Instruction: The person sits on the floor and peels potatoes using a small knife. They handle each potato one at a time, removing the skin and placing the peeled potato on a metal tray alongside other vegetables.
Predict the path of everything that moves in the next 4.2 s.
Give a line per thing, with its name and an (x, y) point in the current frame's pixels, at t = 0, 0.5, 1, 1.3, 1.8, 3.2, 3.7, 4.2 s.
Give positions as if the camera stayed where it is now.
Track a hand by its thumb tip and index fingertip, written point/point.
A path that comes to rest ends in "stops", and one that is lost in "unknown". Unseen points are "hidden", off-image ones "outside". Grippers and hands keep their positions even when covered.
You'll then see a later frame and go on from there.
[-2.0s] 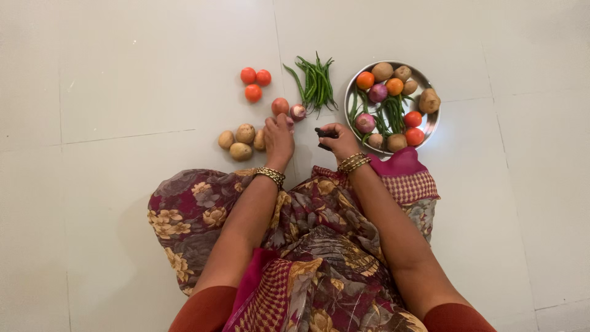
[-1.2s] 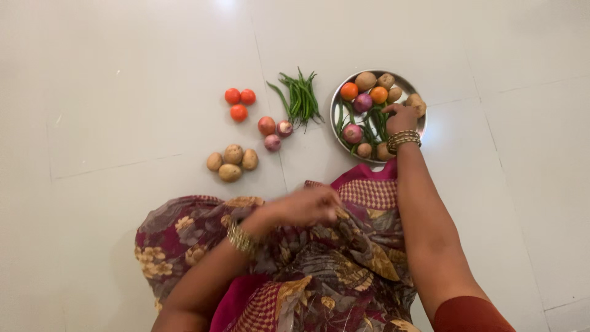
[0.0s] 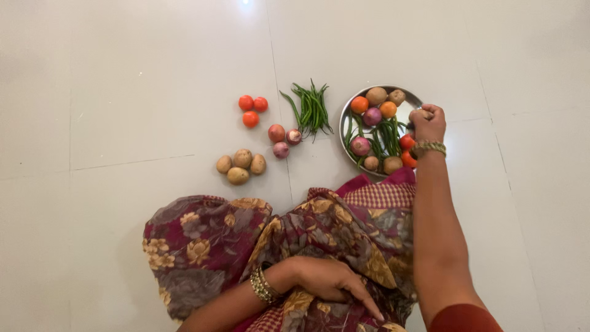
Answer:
small light-brown potato: (422, 115) (417, 161) stops
left hand: (351, 307)/(376, 317) outside outside outside outside outside unknown
right hand: (415, 114)/(422, 107) (407, 163)/(417, 152) stops

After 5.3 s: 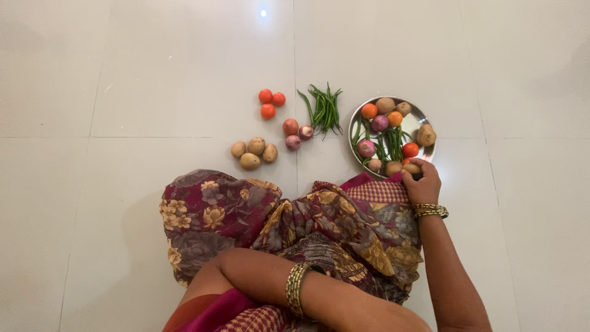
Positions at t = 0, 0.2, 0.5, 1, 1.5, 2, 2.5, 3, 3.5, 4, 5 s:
small light-brown potato: (412, 169) (408, 165) (367, 144) (336, 127) (314, 131) (317, 136) (320, 135) (321, 134) (320, 129) (328, 136) (328, 134)
small black cloth: hidden hidden hidden (336, 141) (314, 143) (335, 128) (333, 132) (326, 131) (321, 132) (334, 129) (335, 129)
right hand: (403, 171)/(412, 161) (400, 169)/(407, 158) (361, 146)/(365, 134) (333, 128)/(335, 120) (317, 137)/(317, 123) (337, 131)/(338, 122) (333, 134)/(332, 126) (327, 130)/(328, 123) (324, 129)/(325, 125) (337, 125)/(335, 125) (335, 124)/(333, 121)

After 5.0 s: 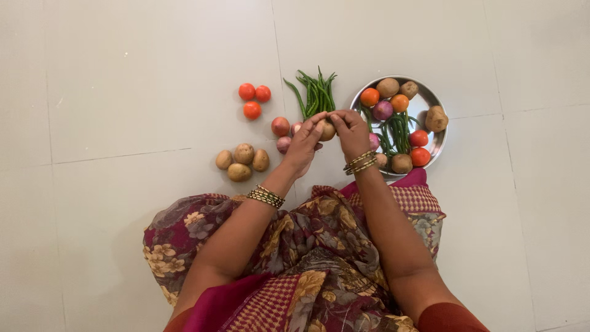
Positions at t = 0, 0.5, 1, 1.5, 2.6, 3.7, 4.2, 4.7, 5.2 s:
small light-brown potato: (325, 130) (310, 118) (324, 130) (320, 129) (323, 130) (314, 126) (320, 128) (318, 130) (316, 120)
small black cloth: (333, 124) (314, 125) (330, 120) (333, 126) (327, 119) (331, 150) (335, 126) (327, 128) (317, 134)
left hand: (320, 127)/(326, 117) (305, 118)/(307, 108) (319, 127)/(323, 117) (319, 127)/(320, 114) (319, 127)/(321, 117) (310, 124)/(313, 114) (316, 126)/(320, 116) (315, 124)/(318, 117) (308, 117)/(314, 109)
right hand: (333, 117)/(331, 114) (313, 136)/(313, 131) (334, 119)/(331, 114) (329, 123)/(331, 118) (331, 121)/(331, 116) (332, 139)/(328, 138) (328, 127)/(331, 117) (327, 128)/(327, 121) (319, 135)/(316, 130)

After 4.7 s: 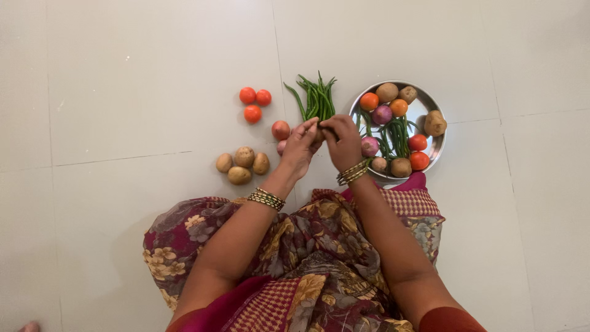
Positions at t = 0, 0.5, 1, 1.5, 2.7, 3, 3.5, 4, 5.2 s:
small light-brown potato: (317, 132) (314, 122) (322, 128) (317, 127) (309, 121) (310, 122) (324, 132) (309, 122) (319, 133)
small black cloth: (325, 130) (315, 137) (328, 128) (329, 129) (314, 129) (314, 130) (334, 129) (312, 131) hidden
left hand: (314, 127)/(317, 119) (307, 120)/(313, 111) (317, 125)/(323, 115) (313, 125)/(317, 115) (304, 122)/(309, 113) (305, 121)/(309, 112) (320, 131)/(322, 118) (303, 122)/(306, 111) (313, 127)/(320, 120)
right hand: (325, 130)/(325, 123) (318, 138)/(315, 133) (333, 124)/(332, 120) (330, 127)/(328, 121) (318, 135)/(315, 131) (316, 136)/(313, 132) (334, 123)/(332, 119) (312, 140)/(310, 135) (327, 131)/(324, 125)

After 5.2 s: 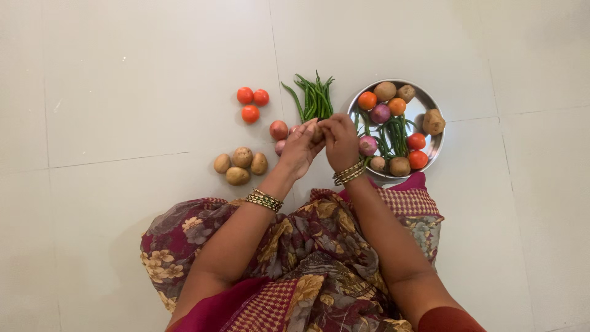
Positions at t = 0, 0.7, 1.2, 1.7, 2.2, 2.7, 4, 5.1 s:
small light-brown potato: (317, 132) (310, 125) (318, 133) (306, 124) (307, 125) (314, 135) (307, 126) (304, 125)
small black cloth: hidden (313, 135) (326, 127) (312, 126) (312, 134) (322, 125) (309, 141) (311, 130)
left hand: (311, 126)/(318, 119) (305, 123)/(313, 115) (313, 128)/(319, 118) (302, 123)/(306, 116) (303, 121)/(307, 114) (309, 126)/(311, 121) (300, 123)/(304, 117) (302, 124)/(305, 116)
right hand: (325, 129)/(322, 124) (317, 132)/(315, 125) (328, 122)/(326, 118) (315, 136)/(313, 131) (317, 135)/(314, 124) (324, 131)/(323, 118) (315, 140)/(311, 133) (318, 136)/(313, 128)

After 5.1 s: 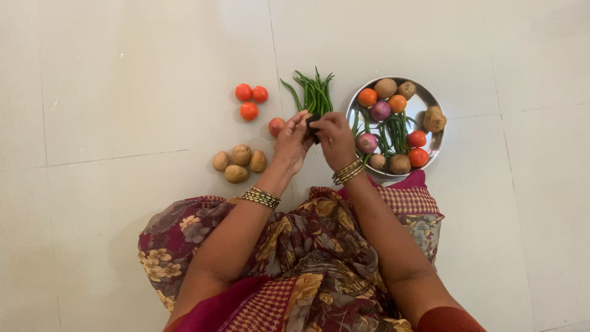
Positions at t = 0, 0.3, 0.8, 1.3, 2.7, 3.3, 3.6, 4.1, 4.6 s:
small light-brown potato: (305, 122) (305, 119) (318, 128) (306, 119) (307, 120) (321, 129) (315, 124) (305, 118) (311, 120)
small black cloth: (313, 126) (307, 128) (331, 128) (310, 134) (309, 134) (333, 125) (325, 127) (314, 135) (323, 131)
left hand: (303, 121)/(306, 112) (299, 118)/(302, 109) (315, 127)/(318, 115) (301, 118)/(308, 110) (301, 118)/(308, 110) (314, 126)/(321, 115) (313, 124)/(314, 113) (296, 118)/(305, 109) (307, 121)/(311, 108)
right hand: (319, 133)/(314, 124) (310, 137)/(307, 131) (332, 120)/(329, 116) (318, 137)/(312, 129) (313, 138)/(309, 133) (336, 120)/(332, 114) (332, 126)/(327, 115) (322, 134)/(319, 126) (329, 128)/(326, 120)

